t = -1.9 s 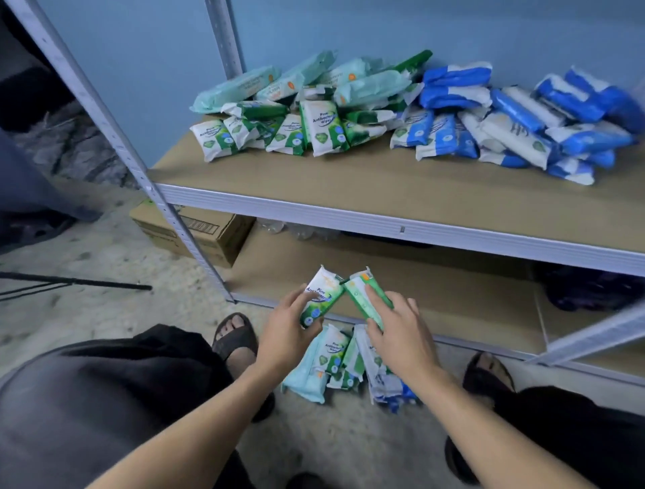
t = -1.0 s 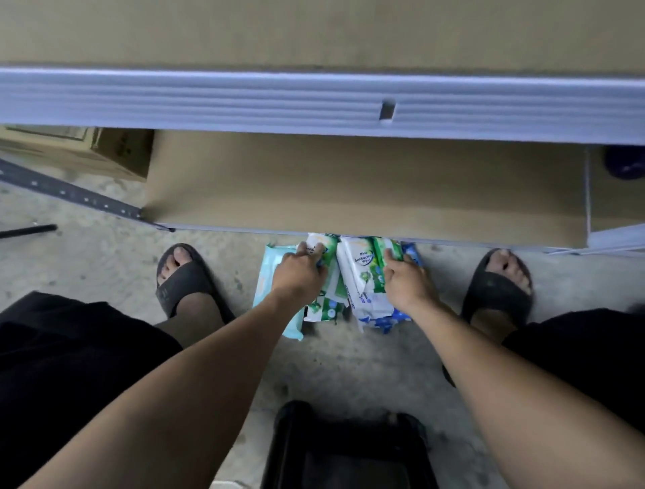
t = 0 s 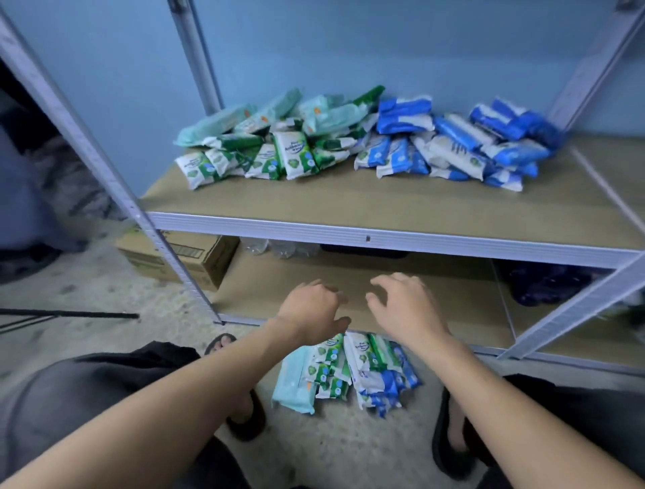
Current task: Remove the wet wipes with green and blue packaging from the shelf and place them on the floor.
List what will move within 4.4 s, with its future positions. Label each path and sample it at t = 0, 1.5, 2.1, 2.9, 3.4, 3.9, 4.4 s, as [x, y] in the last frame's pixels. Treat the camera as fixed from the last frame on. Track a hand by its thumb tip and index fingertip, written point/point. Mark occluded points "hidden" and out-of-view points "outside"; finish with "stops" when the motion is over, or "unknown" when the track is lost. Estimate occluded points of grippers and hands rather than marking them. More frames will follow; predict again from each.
green and white wipes pack: [294, 154] [294, 149] [297, 158] [300, 208] [311, 299] [306, 330] [307, 336]
blue and white wipes pack: [395, 157] [391, 159] [393, 168] [381, 212] [356, 293] [348, 337] [344, 338]
left hand: [349, 317]/[344, 297] [311, 172]/[303, 145] [319, 171]/[296, 154] [306, 227]/[297, 207] [317, 318]/[309, 296] [309, 339]/[306, 330] [308, 346]/[308, 335]
right hand: [370, 290]/[371, 278] [391, 173]/[391, 164] [371, 179]/[390, 170] [385, 226]/[393, 216] [361, 318]/[361, 291] [350, 340]/[351, 328] [346, 370]/[338, 342]

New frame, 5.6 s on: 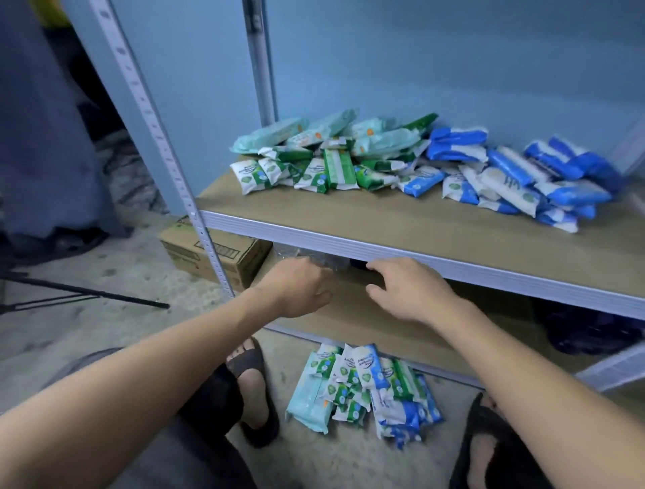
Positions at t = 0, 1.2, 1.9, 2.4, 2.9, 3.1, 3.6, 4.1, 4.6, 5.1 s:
green and white wipes pack: [251, 175] [250, 173] [244, 189] [239, 191] [289, 217] [319, 245] [339, 328] [349, 353] [350, 360] [350, 358]
green and white wipes pack: [374, 177] [370, 178] [374, 196] [382, 203] [379, 230] [379, 252] [392, 332] [386, 360] [386, 375] [391, 369]
left hand: [331, 291]/[330, 278] [271, 181]/[257, 166] [256, 181]/[241, 183] [249, 199]/[240, 184] [290, 234]/[290, 210] [321, 267]/[322, 240] [344, 344]/[343, 320] [355, 357]/[353, 341] [357, 369]/[357, 350] [361, 364]/[354, 351]
right hand: [368, 283]/[368, 264] [365, 193]/[375, 187] [365, 208]/[380, 198] [381, 215]/[390, 196] [384, 242]/[389, 215] [384, 271]/[390, 242] [398, 347]/[402, 317] [390, 367]/[397, 344] [387, 383]/[396, 365] [396, 374]/[405, 359]

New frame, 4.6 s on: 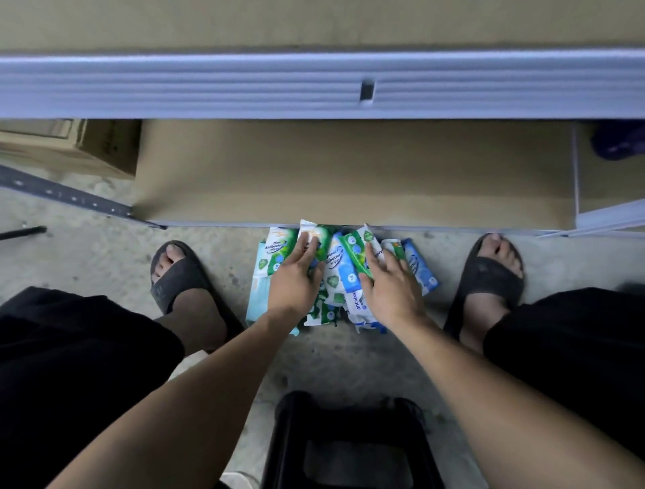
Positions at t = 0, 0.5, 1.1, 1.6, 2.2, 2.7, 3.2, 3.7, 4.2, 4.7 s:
blue and white wipes pack: outside outside outside outside outside outside outside outside [321, 203] [327, 252]
white and blue wipes pack: outside outside outside outside outside outside outside outside [404, 240] [390, 252]
right hand: [362, 272]/[372, 242] [372, 266]/[383, 237] [399, 266]/[415, 199] unknown

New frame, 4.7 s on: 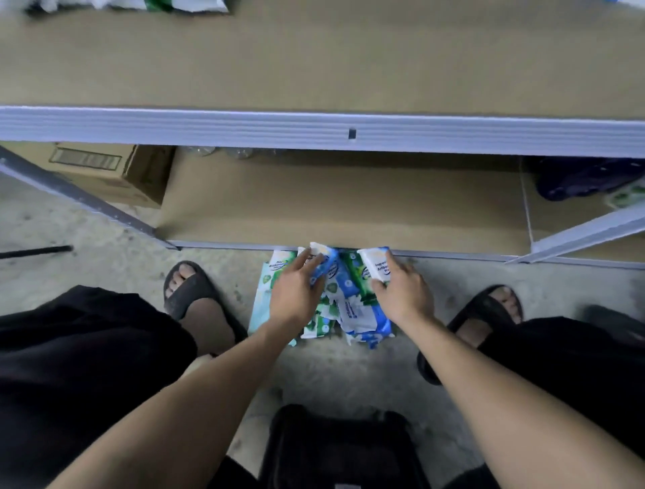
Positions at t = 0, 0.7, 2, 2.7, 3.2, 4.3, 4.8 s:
blue and white wipes pack: [324, 264] [337, 269] stops
white and blue wipes pack: [376, 265] [384, 274] [392, 273] stops
green and white wipes pack: outside outside outside outside outside [187, 135] [297, 250]
green wipes pack with white stripe: outside outside outside outside outside [287, 129] [360, 245]
left hand: [321, 275]/[322, 253] [339, 285]/[339, 262] [190, 171]/[194, 152] outside outside [195, 178]/[166, 127] [301, 274]/[291, 244]
right hand: [376, 276]/[390, 246] [387, 286]/[390, 269] [245, 154]/[259, 118] outside outside [307, 182]/[301, 124] [371, 273]/[371, 235]

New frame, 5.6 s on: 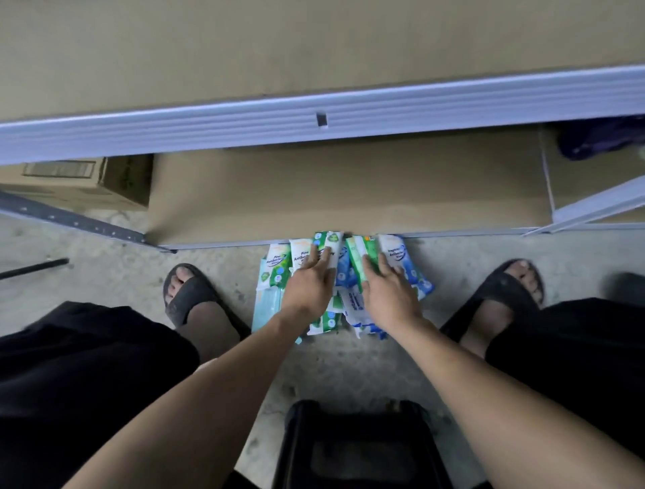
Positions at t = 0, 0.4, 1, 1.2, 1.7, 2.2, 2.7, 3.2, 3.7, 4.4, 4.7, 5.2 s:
green wipes pack with white stripe: [363, 256] [364, 256] [371, 273] stops
green and white wipes pack: outside outside outside outside outside outside outside outside [202, 5] [279, 247] [290, 255] [306, 245]
blue and white wipes pack: outside outside outside outside outside outside outside outside outside [355, 243] [365, 255] [342, 234]
left hand: [331, 266]/[327, 245] [333, 270]/[326, 245] [342, 284]/[345, 257] [355, 281]/[356, 242] [290, 38]/outside outside outside outside [225, 48]/outside [291, 271]/[279, 241] [296, 264]/[284, 240] [315, 254]/[307, 233]
right hand: [369, 284]/[367, 253] [363, 283]/[367, 254] [386, 284]/[381, 266] [393, 274]/[381, 227] outside outside outside outside [446, 34]/outside [365, 279]/[370, 225] [372, 276]/[380, 241] [340, 250]/[350, 228]

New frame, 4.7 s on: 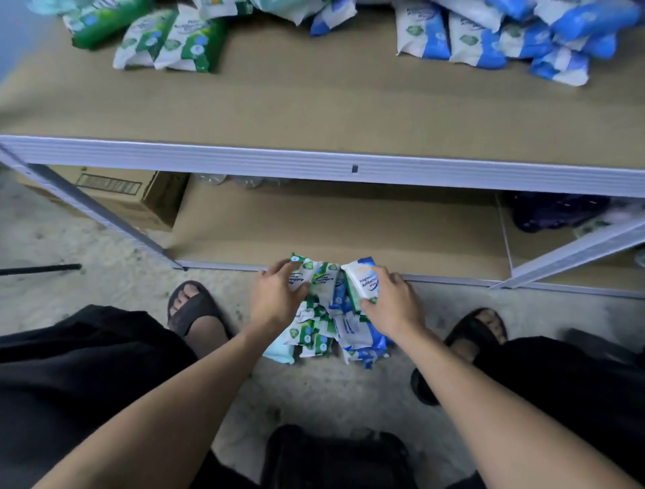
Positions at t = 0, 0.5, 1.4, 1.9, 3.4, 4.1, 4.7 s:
green and white wipes pack: [300, 274] [310, 272] [305, 282] hidden [296, 287] stops
blue and white wipes pack: [363, 279] [343, 267] [350, 282] stops
green and white wipes pack: [192, 40] [192, 40] [192, 40] [192, 40] [197, 38] [204, 42] [216, 87]
blue and white wipes pack: [422, 31] [422, 31] [422, 31] [422, 31] [418, 21] [391, 56] [372, 103]
left hand: [306, 281]/[297, 262] [318, 279]/[313, 263] [323, 292]/[307, 277] [323, 290]/[315, 268] [225, 61]/[195, 25] [216, 54]/[197, 54] [218, 108]/[211, 72]
right hand: [367, 298]/[375, 271] [339, 279]/[349, 263] [341, 293]/[356, 278] [338, 286]/[352, 280] [391, 48]/[403, 19] [383, 64]/[399, 50] [381, 112]/[384, 77]

